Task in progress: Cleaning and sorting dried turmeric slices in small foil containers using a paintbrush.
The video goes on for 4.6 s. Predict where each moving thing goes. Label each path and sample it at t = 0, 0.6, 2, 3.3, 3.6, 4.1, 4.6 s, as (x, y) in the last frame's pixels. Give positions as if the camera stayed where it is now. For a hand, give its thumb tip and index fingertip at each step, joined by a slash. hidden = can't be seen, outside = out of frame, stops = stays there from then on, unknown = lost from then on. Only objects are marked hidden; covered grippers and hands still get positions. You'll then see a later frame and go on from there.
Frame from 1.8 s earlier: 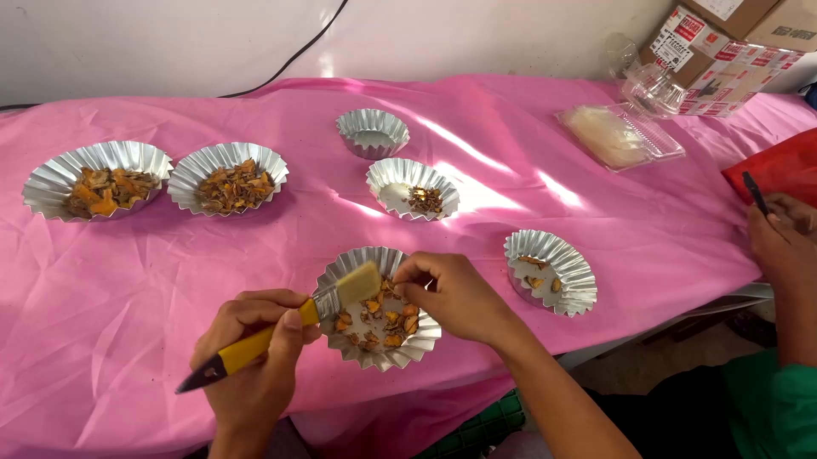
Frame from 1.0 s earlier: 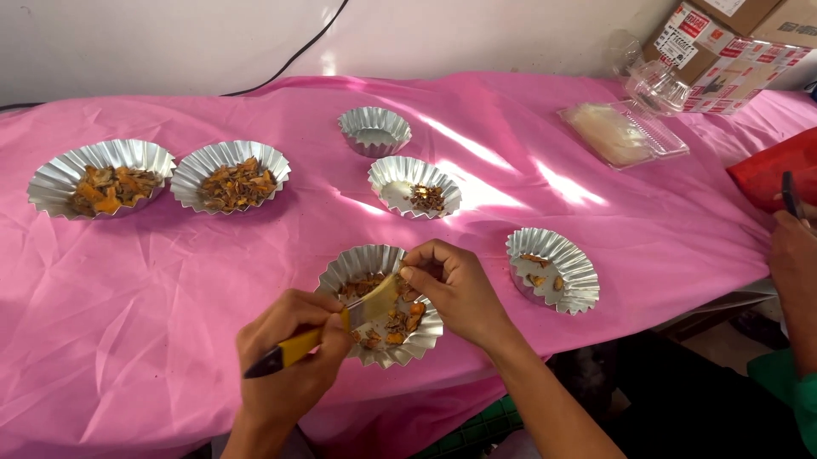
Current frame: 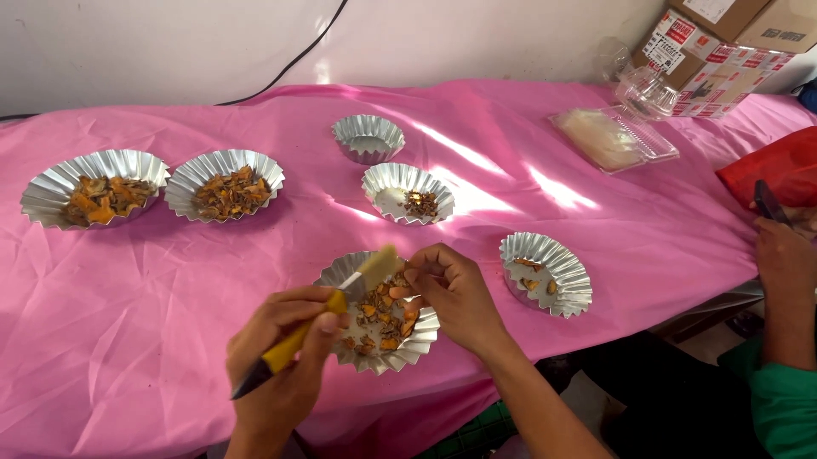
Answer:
yellow-handled paintbrush: (317, 319) (319, 322) (299, 334) (280, 345) (280, 334) (281, 344) (312, 351)
left hand: (331, 318)/(325, 316) (339, 314)/(330, 318) (308, 323)/(304, 330) (284, 330)/(286, 340) (286, 320)/(286, 330) (295, 330)/(290, 348) (319, 337)/(322, 352)
right hand: (406, 272)/(406, 275) (402, 294)/(395, 292) (411, 314)/(416, 321) (524, 266)/(520, 268) (408, 302)/(401, 299) (383, 303)/(382, 303) (393, 295)/(392, 292)

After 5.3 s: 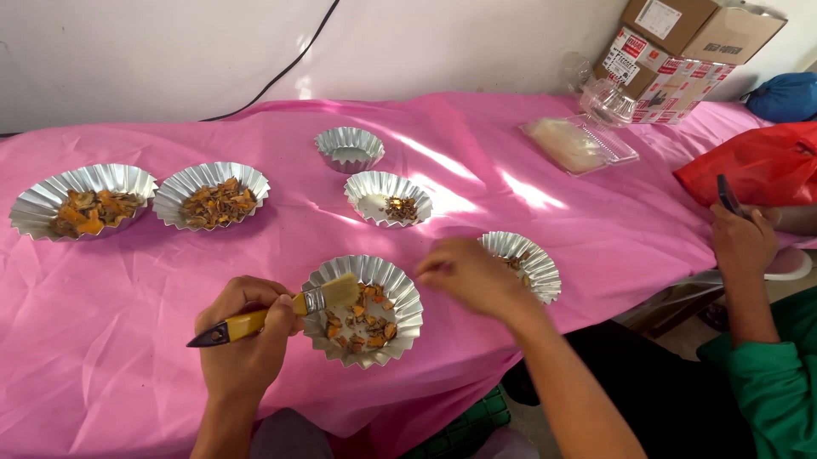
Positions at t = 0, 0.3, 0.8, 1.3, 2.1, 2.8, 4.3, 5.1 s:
yellow-handled paintbrush: (276, 314) (279, 320) (281, 326) (273, 322) (271, 322) (289, 316) (306, 335) (300, 321)
left hand: (281, 301)/(283, 312) (284, 305)/(282, 318) (291, 308)/(285, 324) (280, 314)/(281, 327) (276, 309)/(277, 325) (294, 302)/(292, 312) (309, 328)/(304, 342) (308, 308)/(303, 321)
right hand: (417, 275)/(410, 278) (366, 310)/(373, 315) (369, 288)/(365, 284) (495, 268)/(488, 275) (375, 294)/(369, 297) (380, 286)/(379, 280) (375, 290)/(371, 287) (387, 290)/(388, 292)

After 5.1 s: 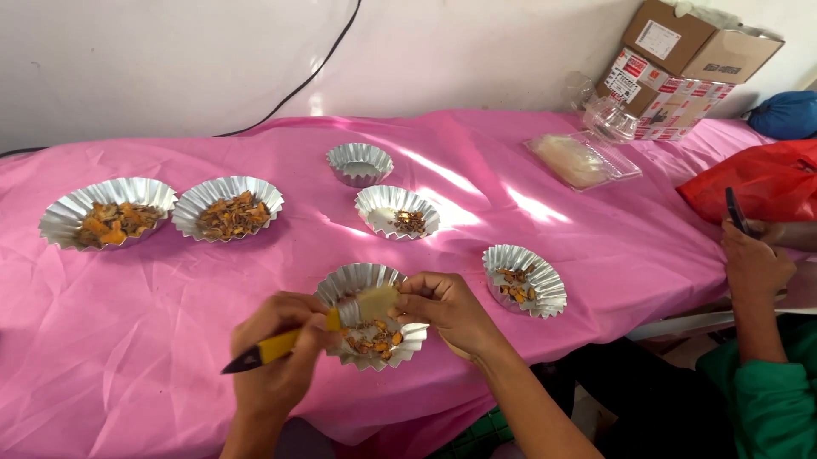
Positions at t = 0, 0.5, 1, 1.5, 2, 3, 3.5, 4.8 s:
yellow-handled paintbrush: (313, 330) (274, 332) (270, 340) (286, 349) (272, 337) (253, 331) (256, 329) (203, 363)
fluted foil container with a few turmeric slices: (370, 316) (370, 316) (454, 264) (508, 256) (369, 318) (361, 314) (442, 256) (516, 264)
left hand: (321, 318)/(316, 331) (278, 317)/(276, 331) (275, 324)/(271, 336) (291, 334)/(287, 348) (253, 336)/(270, 344) (239, 329)/(253, 331) (240, 326)/(253, 338) (206, 345)/(206, 362)
right hand: (395, 301)/(396, 303) (479, 271)/(480, 259) (491, 255)/(494, 264) (536, 254)/(545, 268) (390, 290)/(419, 301) (396, 289)/(411, 284) (481, 254)/(486, 246) (367, 244)/(353, 220)

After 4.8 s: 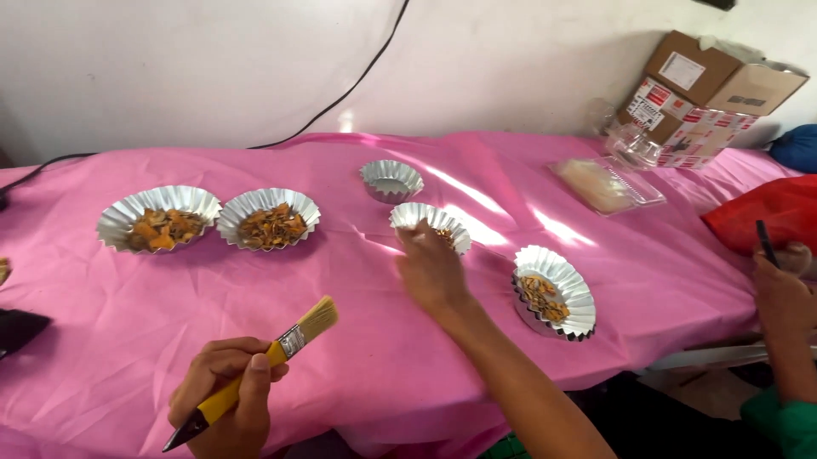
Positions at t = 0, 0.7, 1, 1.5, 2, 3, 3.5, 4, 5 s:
yellow-handled paintbrush: (255, 370) (203, 406) (246, 399) (336, 347) (382, 331) (276, 353) (281, 350) (359, 353) (387, 342)
fluted foil container with a few turmeric slices: (554, 291) (554, 291) (554, 291) (554, 291) (538, 290) (424, 319) stops
fluted foil container full of turmeric slices: (268, 219) (311, 258) (406, 296) (419, 307) (419, 307) hidden hidden hidden hidden
left hand: (259, 352)/(258, 369) (180, 396)/(193, 438) (234, 397)/(235, 407) (345, 343)/(346, 343) (403, 375)/(403, 353) (314, 350)/(312, 350) (315, 358)/(316, 348) (356, 352)/(376, 336) (383, 316)/(399, 329)
right hand: (399, 260)/(386, 235) (351, 296)/(340, 294) (449, 347)/(430, 335) (567, 310)/(562, 310) (549, 274)/(554, 274) (448, 289)/(461, 294) (442, 354)/(452, 354) (443, 314)/(440, 317) (451, 315)/(442, 307)

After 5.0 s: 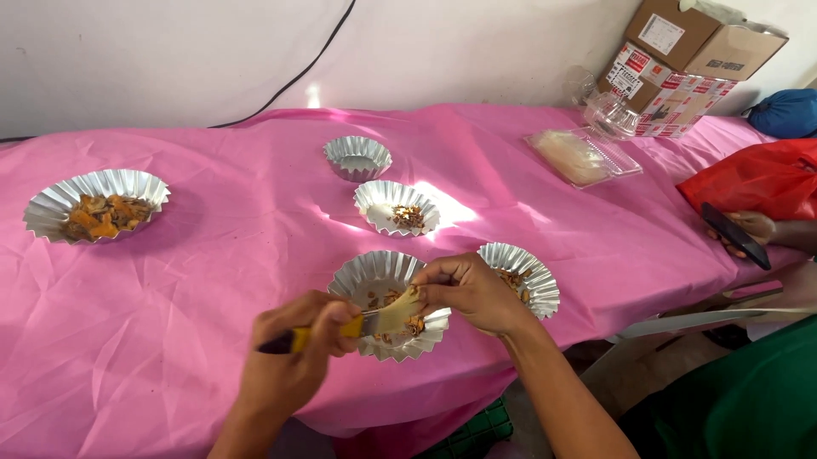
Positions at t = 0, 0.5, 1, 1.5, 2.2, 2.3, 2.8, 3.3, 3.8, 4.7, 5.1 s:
yellow-handled paintbrush: (340, 329) (290, 325) (274, 329) (269, 330) (308, 328) (272, 322) (276, 328) (287, 333) (317, 328) (273, 322) (285, 342)
left hand: (333, 302)/(353, 315) (280, 304)/(303, 313) (258, 312)/(282, 318) (251, 314)/(279, 323) (301, 303)/(323, 314) (263, 296)/(288, 310) (257, 302)/(285, 321) (275, 316)/(299, 327) (305, 304)/(330, 313) (258, 301)/(283, 316) (273, 317)/(292, 338)
right hand: (416, 298)/(408, 289) (530, 277)/(534, 287) (399, 306)/(396, 313) (370, 308)/(370, 314) (439, 285)/(438, 284) (491, 283)/(488, 289) (368, 320)/(371, 322) (381, 287)/(383, 292) (413, 287)/(407, 290) (393, 321)/(401, 329) (389, 295)/(382, 301)

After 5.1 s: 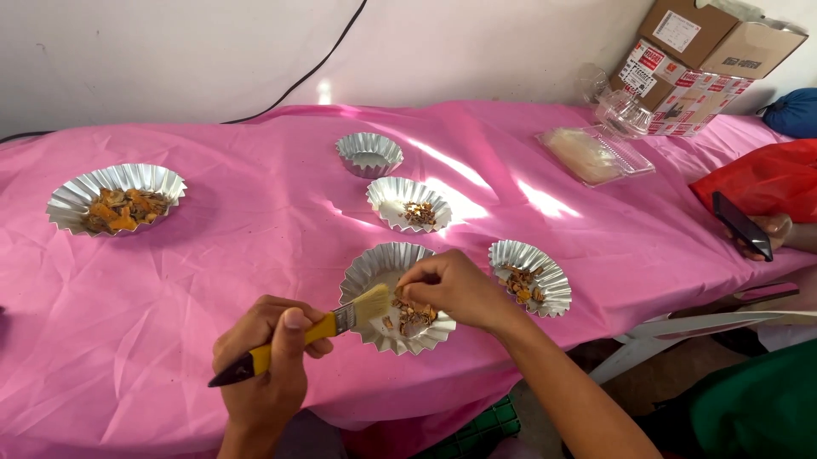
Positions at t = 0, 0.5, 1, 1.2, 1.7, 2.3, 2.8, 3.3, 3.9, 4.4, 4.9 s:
yellow-handled paintbrush: (304, 335) (334, 327) (291, 321) (303, 320) (307, 327) (351, 325) (360, 319) (356, 307) (287, 308) (304, 319) (356, 334)
left hand: (293, 310)/(310, 331) (319, 302)/(342, 316) (277, 298)/(297, 315) (285, 298)/(304, 318) (292, 307)/(309, 329) (333, 305)/(353, 316) (343, 296)/(359, 314) (332, 278)/(354, 300) (267, 281)/(289, 303) (291, 292)/(311, 312) (339, 312)/(357, 322)
right hand: (403, 291)/(395, 297) (429, 297)/(417, 298) (530, 275)/(527, 281) (447, 307)/(441, 303) (417, 302)/(420, 313) (424, 290)/(419, 284) (429, 291)/(427, 286) (447, 300)/(440, 292) (443, 289)/(440, 292) (416, 295)/(413, 296) (434, 311)/(425, 302)

